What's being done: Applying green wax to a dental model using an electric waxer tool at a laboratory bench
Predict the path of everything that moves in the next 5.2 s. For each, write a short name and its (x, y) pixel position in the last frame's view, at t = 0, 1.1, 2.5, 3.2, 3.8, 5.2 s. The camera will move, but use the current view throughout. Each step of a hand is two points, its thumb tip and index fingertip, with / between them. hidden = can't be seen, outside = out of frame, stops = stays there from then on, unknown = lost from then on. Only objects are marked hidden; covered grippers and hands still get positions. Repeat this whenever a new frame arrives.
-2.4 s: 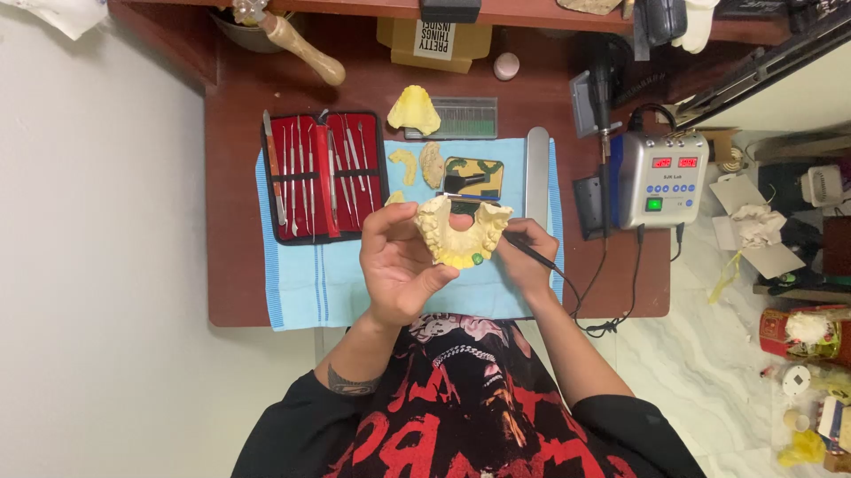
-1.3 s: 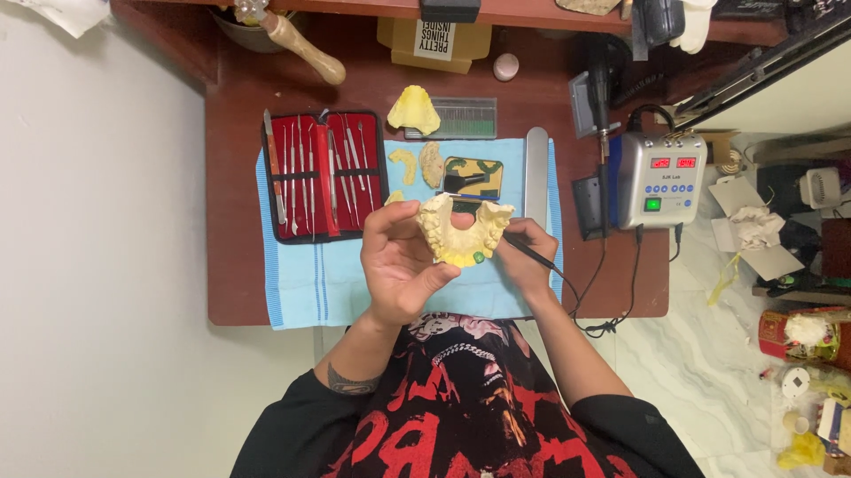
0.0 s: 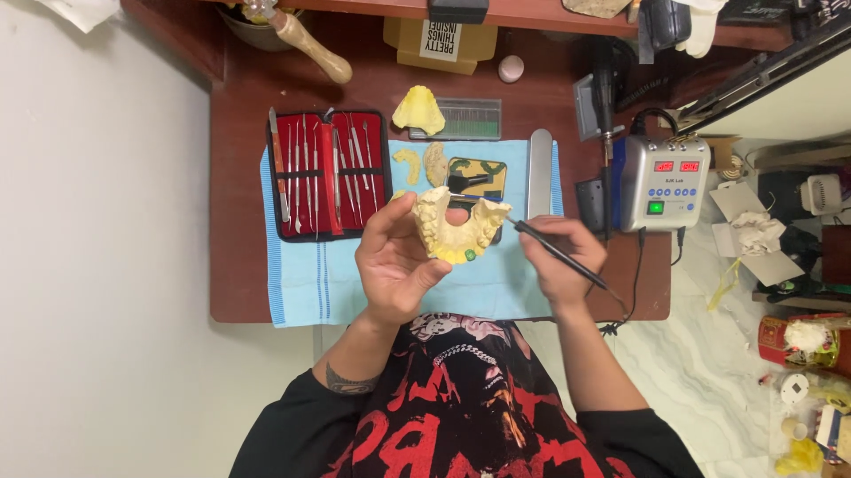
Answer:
plaster dental model with green wax tooth: (457, 235) (527, 286) (487, 374) (483, 355) stops
black electric waxer pen: (556, 251) (702, 383) (656, 412) (651, 379) (647, 371) (646, 375)
left hand: (451, 266)/(413, 195) (480, 317)/(491, 245) (489, 401)/(435, 421) (481, 370)/(439, 397) (501, 362)/(447, 397) (497, 376)/(451, 402)
right hand: (518, 231)/(533, 230) (616, 373)/(646, 349) (610, 393)/(655, 380) (604, 362)/(630, 343) (601, 354)/(626, 334) (589, 361)/(628, 339)

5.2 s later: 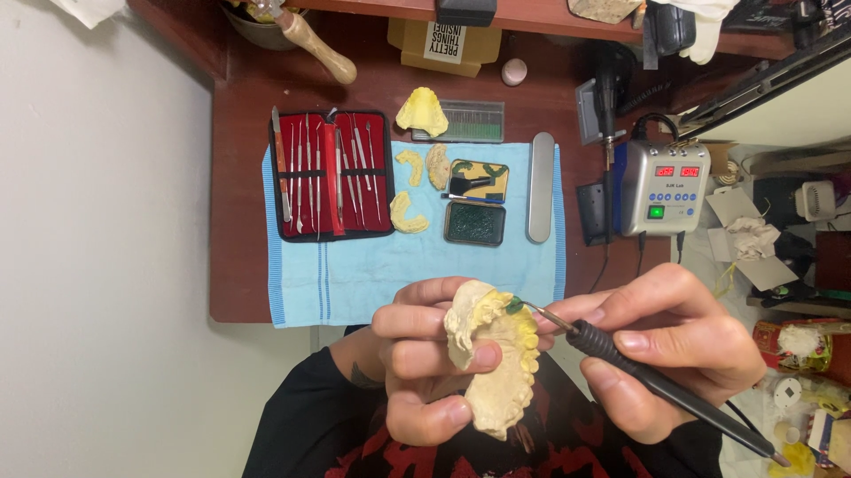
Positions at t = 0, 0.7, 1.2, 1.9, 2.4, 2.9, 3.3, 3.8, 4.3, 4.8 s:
black electric waxer pen: (654, 380) (651, 383) (650, 381) (652, 383) (651, 380) (650, 381) (649, 380) (649, 378) (652, 374) (662, 364)
right hand: (597, 366)/(637, 344) (595, 360)/(639, 348) (597, 361)/(641, 347) (598, 361)/(647, 352) (598, 360)/(644, 347) (597, 359)/(644, 348) (597, 357)/(643, 348) (597, 359)/(640, 345) (602, 359)/(642, 342) (626, 354)/(654, 338)

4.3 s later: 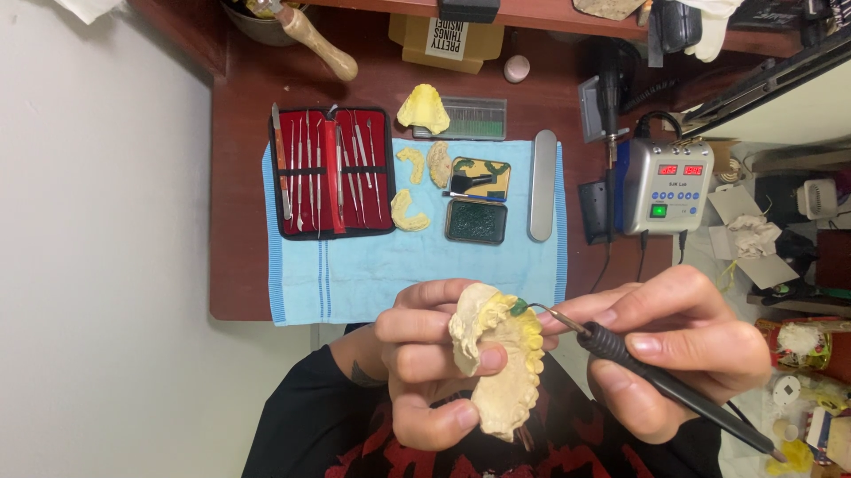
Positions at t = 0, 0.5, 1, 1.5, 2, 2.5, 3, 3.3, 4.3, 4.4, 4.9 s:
plaster dental model with green wax tooth: (500, 360) (502, 363) (420, 328) (433, 323) (436, 320) (435, 318) (441, 280) (446, 250) (465, 244) stops
black electric waxer pen: (657, 378) (666, 369) (559, 220) (546, 219) (545, 216) (550, 225) (530, 249) stops
left hand: (511, 383)/(468, 411) (512, 377)/(467, 413) (483, 317)/(382, 368) (489, 312)/(397, 365) (493, 304)/(401, 360) (492, 307)/(401, 359) (467, 310)/(408, 319) (481, 269)/(403, 272) (489, 270)/(425, 256) stops
right hand: (605, 362)/(646, 346) (630, 358)/(658, 343) (523, 197)/(534, 198) (520, 195)/(529, 193) (521, 197)/(532, 193) (525, 204)/(537, 203) (502, 232)/(513, 232) (500, 233)/(510, 229) stops

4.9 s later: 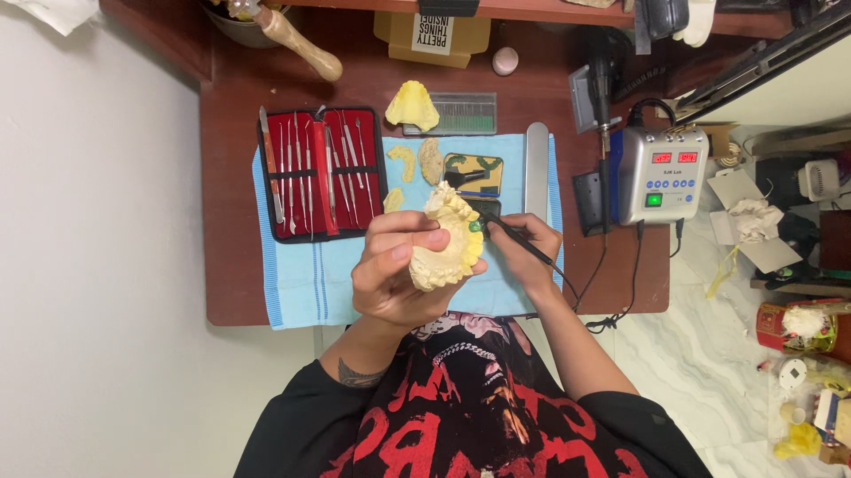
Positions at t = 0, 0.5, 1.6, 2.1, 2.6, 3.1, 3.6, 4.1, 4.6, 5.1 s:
plaster dental model with green wax tooth: (451, 240) (449, 240) (443, 238) (451, 232) (449, 232) (448, 221) (445, 229) (448, 231) stops
left hand: (477, 265)/(410, 254) (475, 264)/(409, 255) (476, 262)/(391, 244) (476, 272)/(392, 210) (421, 280)/(382, 205) (419, 263)/(388, 199) (427, 283)/(381, 217) (439, 290)/(389, 223) (450, 278)/(402, 215) (453, 281)/(407, 219)

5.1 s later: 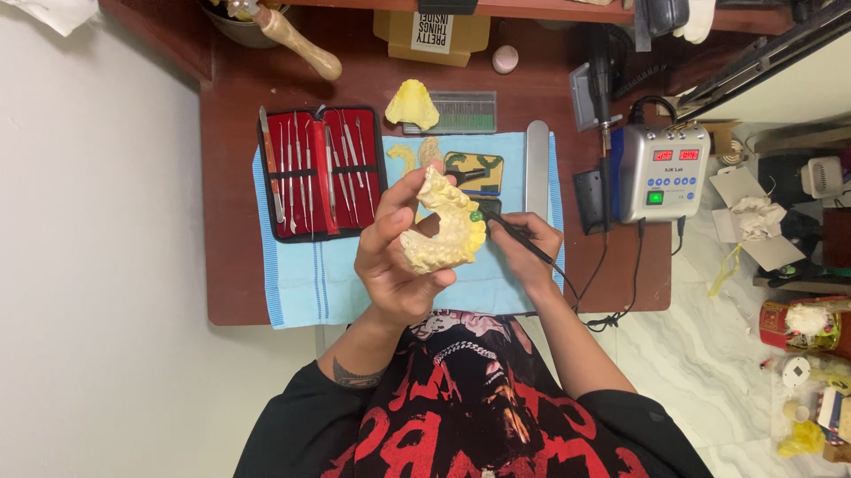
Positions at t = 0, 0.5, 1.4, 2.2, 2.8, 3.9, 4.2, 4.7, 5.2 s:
plaster dental model with green wax tooth: (449, 230) (444, 233) (492, 321) (493, 353) (487, 355) (487, 356) (489, 356) (493, 355) (491, 349)
black electric waxer pen: (520, 238) (547, 244) (671, 376) (664, 382) (669, 370) (664, 367) (661, 371) (658, 366) (653, 362)
left hand: (450, 279)/(403, 218) (439, 286)/(396, 220) (512, 378)/(451, 343) (497, 389)/(478, 411) (485, 386)/(465, 408) (493, 403)/(466, 412) (496, 401)/(466, 412) (496, 400)/(476, 410) (493, 391)/(478, 404)
right hand: (493, 222)/(501, 218) (510, 222)/(524, 218) (621, 356)/(653, 331) (608, 360)/(636, 338) (608, 354)/(629, 328) (603, 350)/(625, 326) (603, 356)/(630, 331) (610, 352)/(635, 331) (598, 346)/(629, 326)

